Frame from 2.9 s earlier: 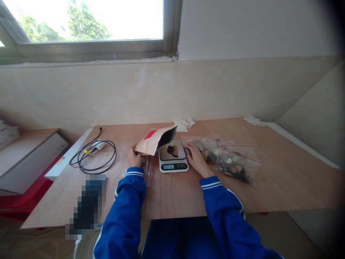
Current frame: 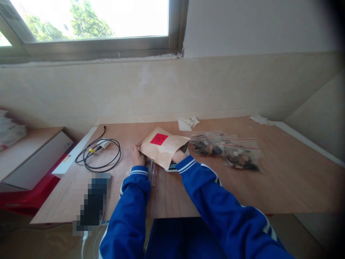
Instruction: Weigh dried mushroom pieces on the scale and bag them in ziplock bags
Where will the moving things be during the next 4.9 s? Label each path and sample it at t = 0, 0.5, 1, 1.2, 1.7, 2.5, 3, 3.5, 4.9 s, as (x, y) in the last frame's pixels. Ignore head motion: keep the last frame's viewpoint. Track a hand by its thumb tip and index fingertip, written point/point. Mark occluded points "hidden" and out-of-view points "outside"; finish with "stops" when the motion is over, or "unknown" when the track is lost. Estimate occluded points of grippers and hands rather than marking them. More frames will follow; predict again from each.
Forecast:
kraft paper pouch with red label: (163, 147) (162, 147) (157, 143) (158, 144) stops

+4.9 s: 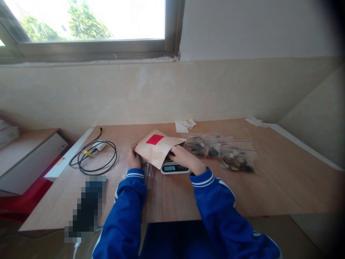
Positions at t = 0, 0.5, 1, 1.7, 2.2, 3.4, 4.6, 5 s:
kraft paper pouch with red label: (157, 147) (165, 154) (153, 146) (149, 142) hidden (143, 131) (145, 131) (147, 132)
handful of dried mushroom pieces: hidden hidden hidden (166, 144) (175, 148) (176, 150) stops
right hand: (168, 155)/(160, 153) (159, 155)/(157, 149) (153, 157)/(146, 151) (162, 142)/(158, 142) (178, 138)/(173, 146) (181, 152)/(180, 149) (186, 156)/(181, 151) (187, 156)/(180, 150)

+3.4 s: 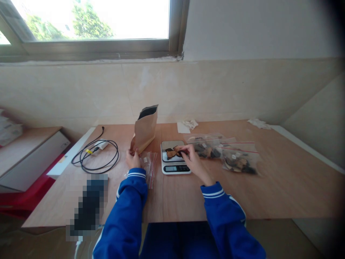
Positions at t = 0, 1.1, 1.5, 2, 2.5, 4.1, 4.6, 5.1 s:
kraft paper pouch with red label: (145, 130) (147, 131) (149, 131) (160, 141) (142, 128) (156, 143) (161, 154) (157, 148)
right hand: (183, 152)/(182, 149) (187, 157)/(182, 151) (189, 156)/(182, 150) (181, 151)/(174, 149) (195, 150)/(189, 149) (172, 157)/(165, 158) (159, 171)/(153, 160) (162, 159)/(151, 152)

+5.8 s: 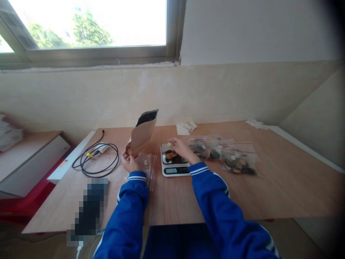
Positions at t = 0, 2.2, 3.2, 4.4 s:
kraft paper pouch with red label: (143, 132) (150, 149) (139, 131) (142, 132)
right hand: (170, 145)/(168, 142) (159, 154)/(152, 153) (181, 145)/(177, 143) (178, 145)/(176, 146)

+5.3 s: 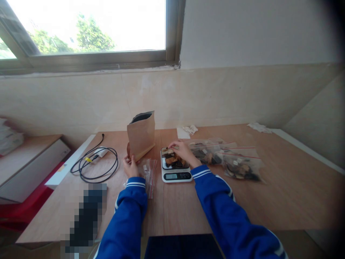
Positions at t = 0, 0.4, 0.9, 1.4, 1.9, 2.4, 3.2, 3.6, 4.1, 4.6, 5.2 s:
kraft paper pouch with red label: (141, 135) (144, 134) (149, 136) (151, 137) stops
clear ziplock bag: hidden hidden hidden (144, 175) (143, 177) (163, 167) (163, 166) (155, 168) (157, 172) (158, 171) (162, 172)
left hand: (134, 155)/(130, 155) (139, 155)/(135, 154) (142, 157)/(141, 157) (137, 164)/(140, 161) (147, 180)/(147, 179) (171, 190)/(171, 173) (148, 167)/(150, 165) (147, 169)/(148, 167) (145, 170)/(147, 166) (149, 171)/(147, 165) (152, 173)/(150, 166)
right hand: (172, 148)/(168, 148) (186, 149)/(181, 149) (197, 159)/(191, 156) (196, 161)/(191, 159) (192, 169)/(185, 167) (174, 174)/(172, 174) (189, 159)/(183, 155) (184, 161)/(180, 154) (183, 160)/(183, 156) (186, 154)/(189, 150) (181, 153)/(174, 151)

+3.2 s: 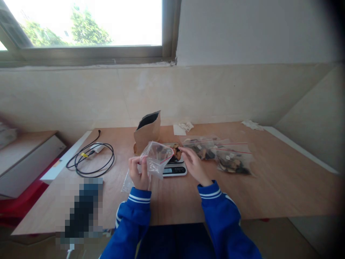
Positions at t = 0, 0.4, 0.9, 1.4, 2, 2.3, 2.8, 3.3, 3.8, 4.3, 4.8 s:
clear ziplock bag: (157, 160) (150, 162) (152, 166) stops
clump of dark dried mushroom pieces: hidden hidden hidden hidden (169, 155) (171, 158) (174, 156) (165, 149) (157, 174) stops
left hand: (143, 161)/(145, 159) (142, 163)/(143, 162) (141, 164)/(142, 161) (144, 166)/(143, 160) (147, 167)/(145, 160) (146, 167)/(145, 160) (146, 167)/(145, 160) (147, 168)/(146, 160) (146, 168)/(145, 163) (144, 166)/(143, 160) (143, 166)/(142, 160)
right hand: (183, 154)/(178, 150) (179, 156)/(175, 150) (177, 156)/(178, 151) (180, 149)/(183, 146) (175, 148)/(169, 146) (167, 161)/(164, 154) (171, 154)/(168, 153) (160, 150)/(158, 149) (160, 151)/(156, 148) (163, 156)/(163, 148) (166, 156)/(167, 155)

